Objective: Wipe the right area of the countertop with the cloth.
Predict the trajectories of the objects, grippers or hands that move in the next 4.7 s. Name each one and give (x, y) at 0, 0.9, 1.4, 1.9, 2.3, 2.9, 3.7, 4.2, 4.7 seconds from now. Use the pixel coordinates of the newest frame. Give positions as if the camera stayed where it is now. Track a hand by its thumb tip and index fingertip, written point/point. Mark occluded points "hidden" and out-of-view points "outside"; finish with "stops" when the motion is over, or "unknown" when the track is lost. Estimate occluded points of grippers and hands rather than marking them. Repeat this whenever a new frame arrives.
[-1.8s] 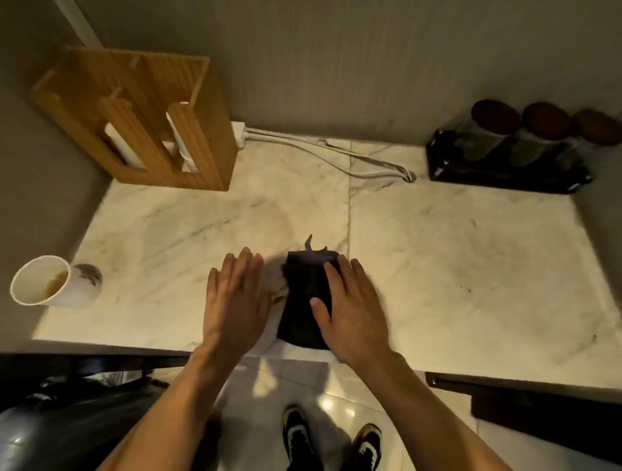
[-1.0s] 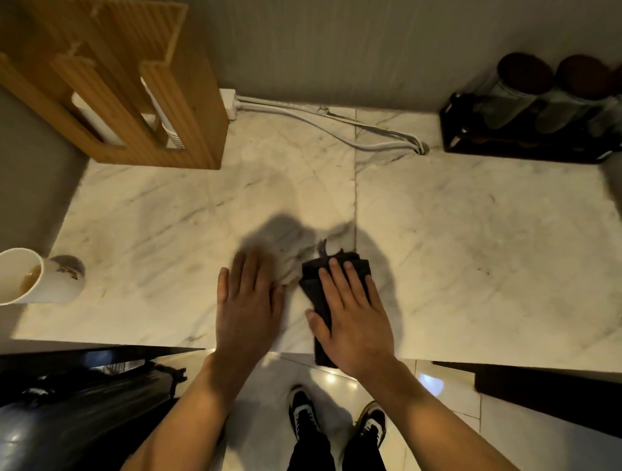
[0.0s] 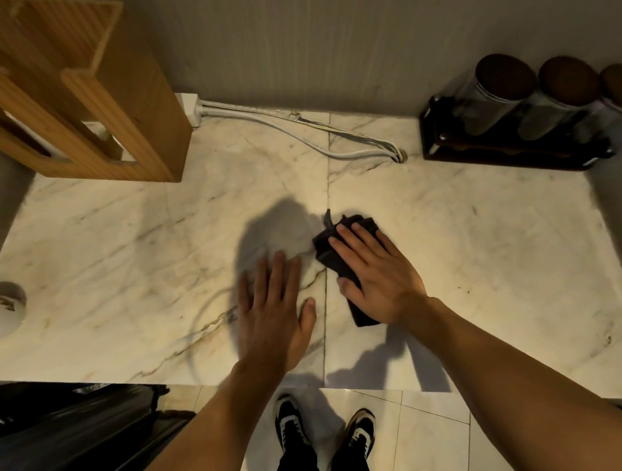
dark folded cloth: (352, 264) (370, 200) (391, 251) (404, 312) (414, 329) (422, 287) (413, 199) (438, 207) (458, 266)
left hand: (310, 296)/(291, 256) (309, 295)/(293, 260) (310, 298)/(292, 259) (310, 299)/(291, 262) (344, 303)/(328, 266) (365, 291)/(349, 256) stops
right hand: (340, 274)/(334, 235) (352, 192)/(383, 170) (368, 242)/(401, 223) (382, 305)/(411, 276) (393, 335)/(405, 291) (410, 299)/(402, 256) (396, 199)/(405, 167) (421, 197)/(447, 178) (442, 254)/(473, 237)

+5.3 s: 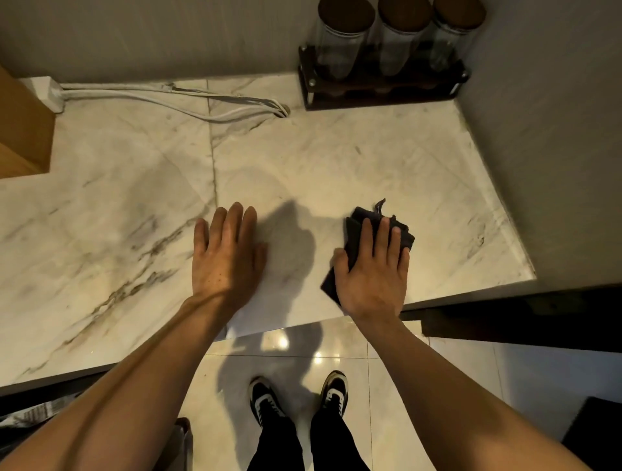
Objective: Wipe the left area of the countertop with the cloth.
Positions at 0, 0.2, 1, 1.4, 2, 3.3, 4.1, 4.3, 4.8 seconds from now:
dark folded cloth: (364, 257) (372, 263) (377, 214) (362, 163) (380, 142) (428, 254) (406, 163) (403, 143) (417, 135)
left hand: (257, 246)/(248, 217) (280, 254)/(273, 223) (323, 235)/(311, 216) (321, 235)/(311, 216) (320, 235)/(311, 216) (365, 248)/(355, 222) (375, 244)/(361, 219) stops
right hand: (345, 250)/(370, 222) (350, 259)/(368, 225) (365, 222)/(357, 187) (349, 166)/(350, 136) (365, 135)/(385, 115) (412, 262)/(412, 225) (392, 162)/(396, 133) (388, 139)/(394, 115) (404, 124)/(422, 106)

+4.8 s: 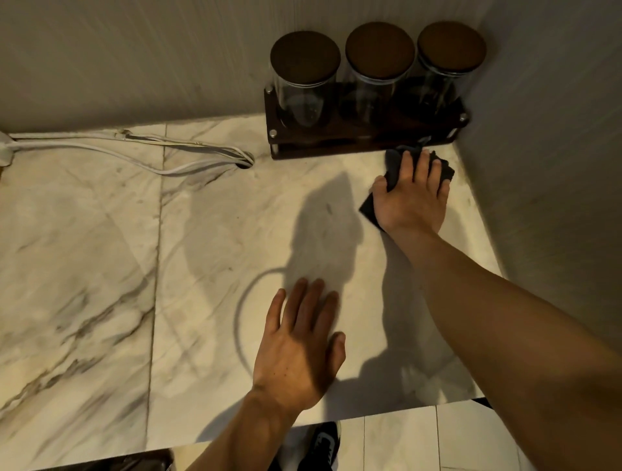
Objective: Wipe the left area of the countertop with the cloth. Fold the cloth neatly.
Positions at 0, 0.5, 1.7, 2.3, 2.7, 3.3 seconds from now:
dark folded cloth: (403, 188) (434, 234) (480, 401) outside outside (62, 428)
left hand: (336, 332)/(327, 297) (338, 333)/(326, 299) (331, 418)/(322, 354) outside outside outside/(15, 430)
right hand: (386, 177)/(411, 153) (424, 219)/(457, 200) (478, 392)/(501, 364) outside outside (131, 397)/(120, 342)

